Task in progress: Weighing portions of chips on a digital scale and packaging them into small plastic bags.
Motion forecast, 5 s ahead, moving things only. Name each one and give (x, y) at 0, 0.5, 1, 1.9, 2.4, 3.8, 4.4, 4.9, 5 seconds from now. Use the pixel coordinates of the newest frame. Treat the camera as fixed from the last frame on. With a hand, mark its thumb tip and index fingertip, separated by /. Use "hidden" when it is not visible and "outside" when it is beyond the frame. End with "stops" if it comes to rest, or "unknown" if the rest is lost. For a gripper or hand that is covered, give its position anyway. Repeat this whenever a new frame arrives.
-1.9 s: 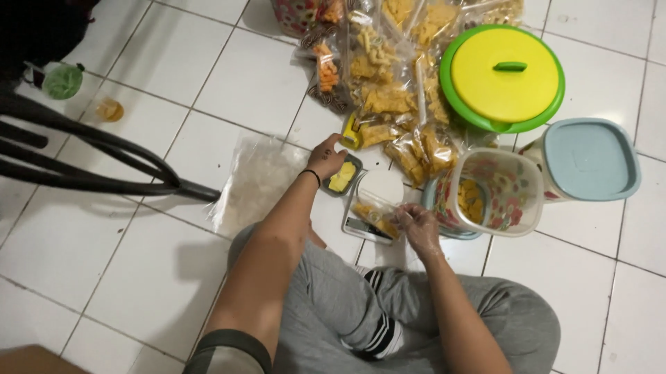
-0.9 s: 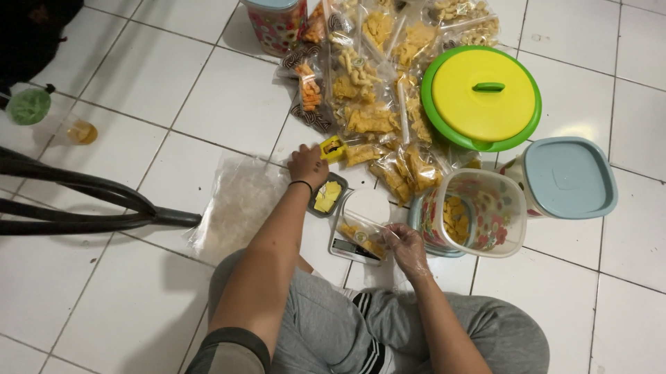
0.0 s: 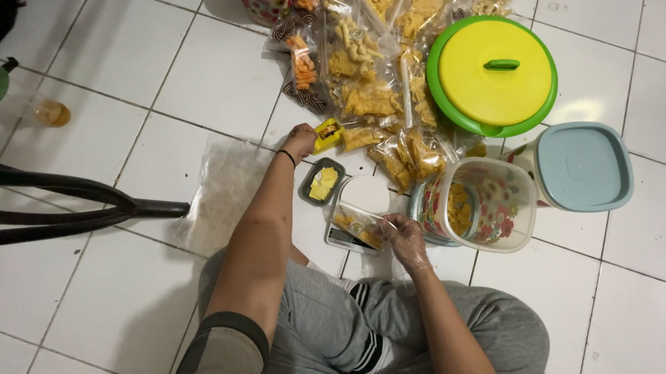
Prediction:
small filled bag of chips: (357, 226) (360, 226) (359, 221) (382, 233) (383, 239) (388, 246) (383, 255) (375, 252) (375, 250)
left hand: (314, 138)/(316, 138) (297, 141)/(299, 140) (307, 137)/(304, 136) (373, 216)/(372, 195) (377, 225)/(375, 204) (379, 232)/(384, 228) (380, 237)/(376, 245) (378, 236)/(382, 230) (374, 230)/(383, 225)
right hand: (381, 223)/(379, 222) (384, 223)/(381, 221) (388, 218)/(386, 216) (399, 229)/(396, 222) (396, 232)/(392, 223) (395, 234)/(391, 227) (395, 244)/(391, 237) (406, 239)/(404, 228) (408, 240)/(406, 229)

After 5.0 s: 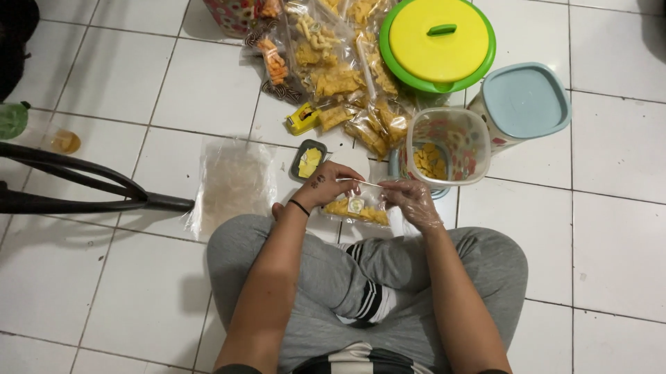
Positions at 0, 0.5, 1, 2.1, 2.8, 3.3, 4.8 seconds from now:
small filled bag of chips: (357, 206) (359, 200) (361, 205) (365, 210) (366, 176) (405, 117) (403, 114)
left hand: (353, 185)/(360, 180) (346, 184)/(359, 182) (353, 189)/(358, 184) (351, 192)/(353, 194) (345, 171)/(338, 155) (346, 171)/(339, 168) (337, 170)/(331, 167)
right hand: (386, 193)/(383, 185) (385, 193)/(383, 183) (386, 196)/(386, 194) (381, 199)/(379, 198) (381, 187)/(378, 180) (414, 113)/(415, 115) (340, 207)/(343, 189)

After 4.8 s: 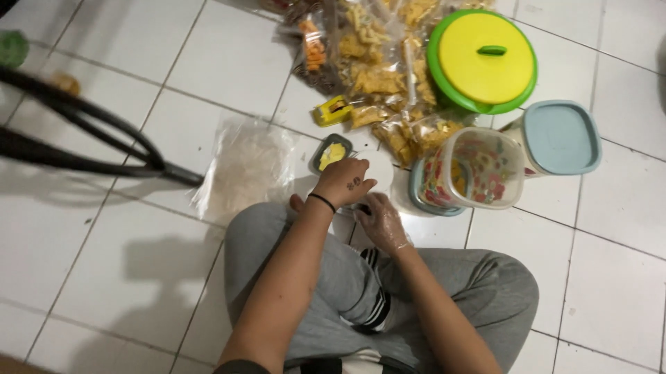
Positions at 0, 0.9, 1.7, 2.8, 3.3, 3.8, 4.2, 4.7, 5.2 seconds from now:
clear plastic bag: hidden hidden hidden (239, 173) (232, 185) (224, 185) (278, 128) (354, 167) (385, 198)
left hand: (371, 180)/(362, 174) (217, 196)/(211, 182) (226, 201)/(219, 186) (229, 198)/(220, 187) (209, 172)/(220, 173) (187, 158)/(195, 170) (221, 226)/(203, 210) (249, 194)/(223, 178) (357, 179)/(341, 154)
right hand: (357, 214)/(362, 197) (267, 186)/(249, 169) (263, 179)/(259, 150) (251, 163)/(252, 157) (243, 188)/(237, 173) (244, 186)/(240, 177) (286, 139)/(283, 142) (358, 173)/(358, 176) (416, 210)/(413, 203)

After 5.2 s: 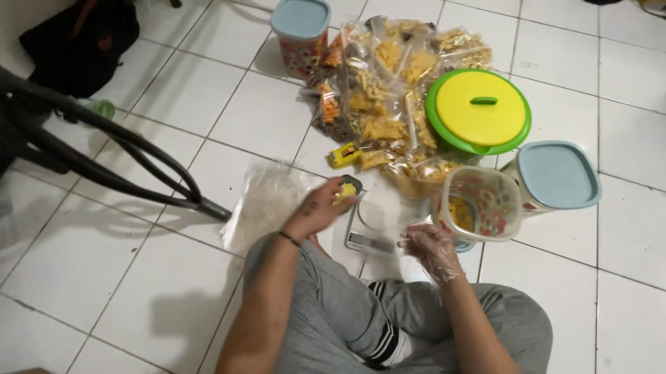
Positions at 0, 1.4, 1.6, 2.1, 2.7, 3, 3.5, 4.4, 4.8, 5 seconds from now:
clear plastic bag: (387, 223) (391, 227) (389, 227) (393, 229) (398, 233) (399, 230) (402, 230) (403, 243) (399, 252) (402, 248)
left hand: (357, 201)/(345, 183) (369, 202)/(374, 205) (360, 195)/(366, 204) (375, 205)/(373, 217) (380, 212)/(380, 227) (379, 206)/(372, 225) (386, 205)/(378, 229) (405, 239)/(394, 248) stops
right hand: (415, 234)/(413, 228) (415, 245)/(417, 242) (415, 241)/(415, 240) (420, 238)/(420, 238) (425, 235)/(425, 236) (429, 234)/(432, 229) (417, 239)/(427, 233) (397, 249)/(397, 246) (412, 246)/(408, 241) (418, 245)/(412, 236)

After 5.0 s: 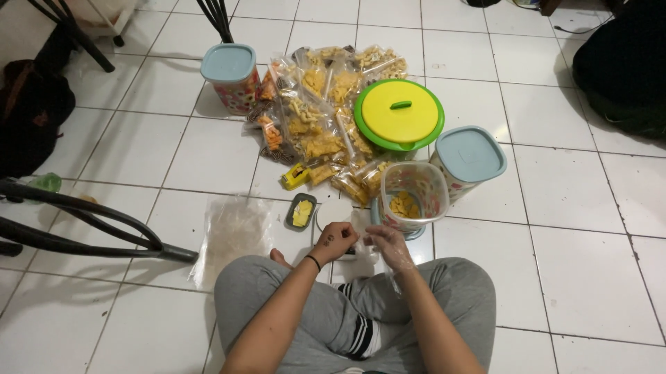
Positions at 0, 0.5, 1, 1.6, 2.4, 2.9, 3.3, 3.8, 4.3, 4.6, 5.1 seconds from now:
clear plastic bag: (359, 244) (364, 241) (364, 212) (373, 223) (374, 244) (370, 258) (370, 255) (368, 258) (341, 217) (343, 211) (344, 219)
open floral plastic container: (412, 196) (412, 196) (412, 196) (412, 196) (412, 196) (412, 196) (412, 196) (412, 196) (412, 196) (420, 216) (410, 235)
handful of yellow chips: (404, 206) (404, 206) (404, 206) (404, 206) (404, 206) (404, 206) (404, 206) (404, 206) (404, 206) (404, 206) (400, 226)
left hand: (357, 237)/(352, 243) (359, 233)/(357, 240) (368, 223)/(367, 232) (373, 239)/(368, 257) (384, 269)/(368, 275) (359, 228)/(360, 231) (361, 228)/(362, 240) (347, 230)/(356, 236) (317, 211)/(323, 215) (314, 210)/(317, 213) (314, 213)/(318, 217)
right hand: (373, 238)/(366, 231) (374, 236)/(375, 226) (376, 232)/(372, 226) (370, 240)/(388, 214) (371, 219)/(368, 223) (347, 258)/(357, 221) (349, 255)/(352, 231) (350, 268)/(349, 238) (413, 202)/(413, 190) (394, 231)/(399, 210) (389, 234)/(403, 220)

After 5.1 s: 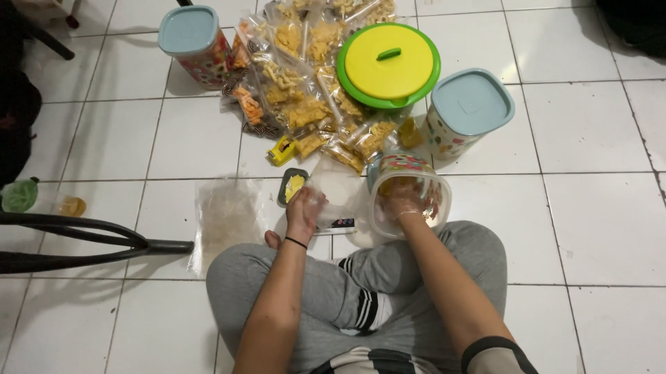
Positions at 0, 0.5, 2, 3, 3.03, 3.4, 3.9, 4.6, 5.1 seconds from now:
clear plastic bag: (335, 189) (337, 194) (340, 198) (344, 195) (343, 196) (342, 206) (338, 207) stops
open floral plastic container: (408, 196) (407, 197) (410, 192) (397, 160) (397, 160) (397, 160) (397, 160) (397, 160) (399, 197)
handful of yellow chips: (396, 188) (392, 191) (390, 191) (355, 182) (353, 183) (319, 213) stops
left hand: (303, 186)/(307, 190) (306, 183)/(311, 186) (310, 185)/(316, 189) (310, 186)/(317, 194) (311, 186)/(317, 194) (319, 182)/(328, 193) (311, 184)/(326, 187) (307, 182)/(320, 191) (307, 181)/(320, 191)
right hand: (386, 198)/(399, 181) (379, 193)/(393, 187) (388, 191)/(393, 186) (366, 197)/(364, 186) (364, 197)/(362, 187) (340, 208)/(339, 191) (318, 208)/(308, 194) (398, 188)/(397, 172) (383, 211)/(390, 182)

